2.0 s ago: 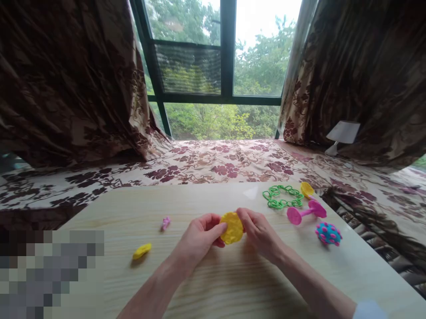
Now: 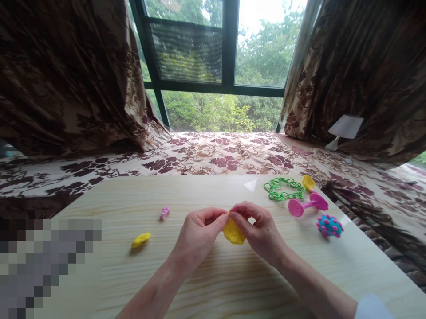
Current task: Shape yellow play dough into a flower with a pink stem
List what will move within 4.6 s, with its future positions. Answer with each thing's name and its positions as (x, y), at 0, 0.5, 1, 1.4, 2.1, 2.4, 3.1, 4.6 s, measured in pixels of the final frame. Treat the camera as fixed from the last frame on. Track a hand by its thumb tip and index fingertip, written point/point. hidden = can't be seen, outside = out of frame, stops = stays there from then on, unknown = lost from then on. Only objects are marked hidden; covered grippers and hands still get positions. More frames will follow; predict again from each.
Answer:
flat yellow play dough disc: (234, 229) (234, 225) (230, 229) (235, 225) (229, 210) (226, 211) (217, 204) (220, 205)
left hand: (230, 216)/(235, 212) (226, 214)/(232, 208) (224, 214)/(228, 219) (229, 215)/(234, 216) (226, 211)/(228, 211) (224, 210)/(227, 209) (214, 205)/(217, 203) (215, 205)/(220, 203)
right hand: (235, 215)/(231, 219) (237, 214)/(233, 213) (233, 218)/(229, 213) (239, 209)/(236, 216) (239, 209)/(235, 214) (239, 212)/(233, 206) (256, 203)/(260, 208) (254, 203)/(260, 209)

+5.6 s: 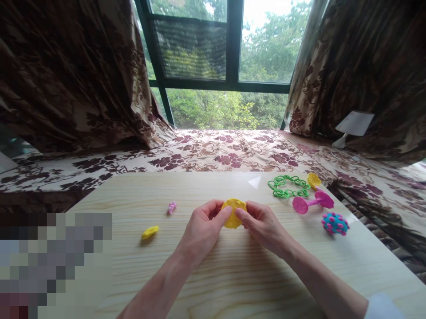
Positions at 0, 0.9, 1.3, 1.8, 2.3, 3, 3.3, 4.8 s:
flat yellow play dough disc: (234, 214) (235, 223) (236, 222) (234, 226) (235, 218) (232, 214) (236, 221) (236, 226)
left hand: (231, 209)/(236, 205) (236, 213)/(241, 213) (233, 210)/(237, 212) (234, 212)/(239, 211) (230, 208)/(232, 206) (229, 206)/(234, 202) (233, 209)/(242, 207) (234, 211)/(241, 209)

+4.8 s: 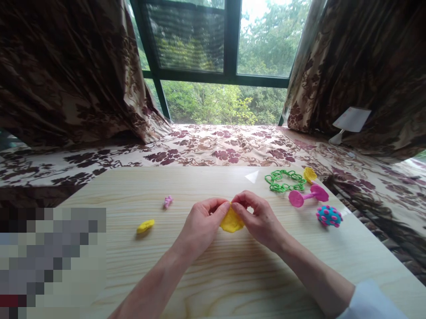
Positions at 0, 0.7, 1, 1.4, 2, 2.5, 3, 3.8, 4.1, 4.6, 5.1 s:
flat yellow play dough disc: (232, 219) (234, 215) (236, 212) (234, 210) (236, 211) (237, 209) (237, 212) (233, 208) (232, 211) (233, 212) (235, 215)
left hand: (231, 204)/(238, 202) (230, 203)/(237, 201) (231, 204)/(234, 196) (230, 202)/(231, 199) (229, 201)/(232, 198) (229, 201)/(231, 198) (230, 202)/(232, 195) (226, 198)/(229, 194) (224, 199)/(229, 209) (225, 199)/(232, 202) (235, 208)/(241, 202)
right hand: (237, 204)/(234, 208) (238, 203)/(234, 204) (240, 200)/(236, 201) (242, 196)/(235, 198) (243, 196)/(239, 202) (245, 194)/(240, 199) (242, 198)/(238, 201) (243, 196)/(236, 203) (241, 199)/(235, 207) stops

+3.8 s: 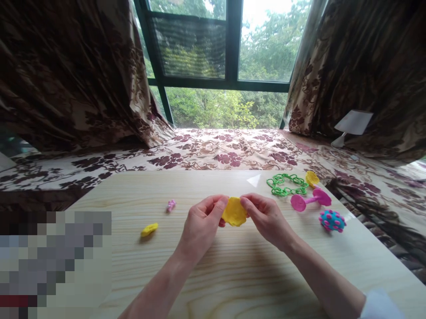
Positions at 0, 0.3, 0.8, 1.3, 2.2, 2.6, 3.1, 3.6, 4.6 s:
left hand: (227, 202)/(230, 199) (226, 203)/(231, 213) (227, 203)/(233, 206) (237, 213)/(242, 206) (234, 209)/(241, 207) (230, 207)/(233, 201) (232, 207)/(235, 202) (227, 205)/(235, 202) (231, 210)/(237, 203)
right hand: (244, 200)/(238, 207) (243, 203)/(237, 211) (242, 203)/(235, 210) (240, 205)/(236, 211) (239, 208)/(231, 210) (242, 202)/(236, 204) (243, 203)/(237, 209) stops

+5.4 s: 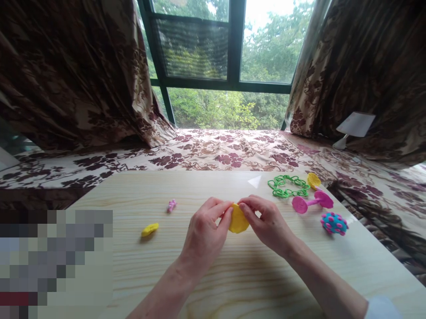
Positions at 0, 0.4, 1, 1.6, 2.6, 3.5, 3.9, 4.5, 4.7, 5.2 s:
flat yellow play dough disc: (238, 218) (237, 217) (237, 220) (235, 213) (240, 218) (238, 217) (235, 210) (238, 204) (237, 205) (240, 208)
left hand: (231, 210)/(239, 203) (230, 209)/(234, 203) (233, 210)/(240, 205) (228, 205)/(234, 203) (238, 214)/(243, 206) (236, 209)/(245, 209) (233, 208)/(241, 206) (233, 207)/(241, 207) (236, 210)/(242, 209) (237, 211)/(243, 213)
right hand: (244, 206)/(237, 211) (241, 207)/(237, 206) (241, 211)/(235, 211) (243, 204)/(236, 200) (242, 204)/(240, 211) (239, 209)/(234, 218) (243, 205)/(244, 220) (242, 205)/(239, 215) (242, 205)/(237, 215) (244, 201)/(240, 213)

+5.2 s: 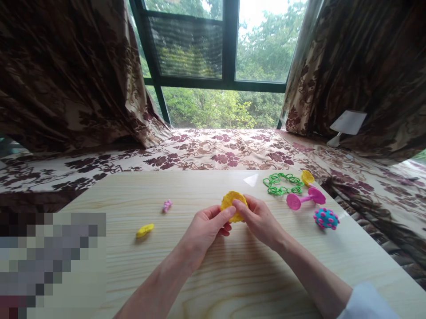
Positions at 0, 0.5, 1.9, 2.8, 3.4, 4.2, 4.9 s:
flat yellow play dough disc: (234, 206) (232, 212) (232, 212) (230, 215) (227, 218) (231, 223) (226, 228)
left hand: (231, 210)/(237, 212) (227, 207)/(236, 208) (230, 206)/(237, 205) (230, 207)/(238, 207) (224, 204)/(228, 198) (229, 209)/(234, 206) (226, 209)/(232, 210)
right hand: (238, 200)/(235, 212) (235, 205)/(233, 217) (238, 202)/(238, 213) (238, 203)/(239, 216) (235, 205)/(232, 206) (235, 207)/(233, 211) (233, 209)/(225, 208)

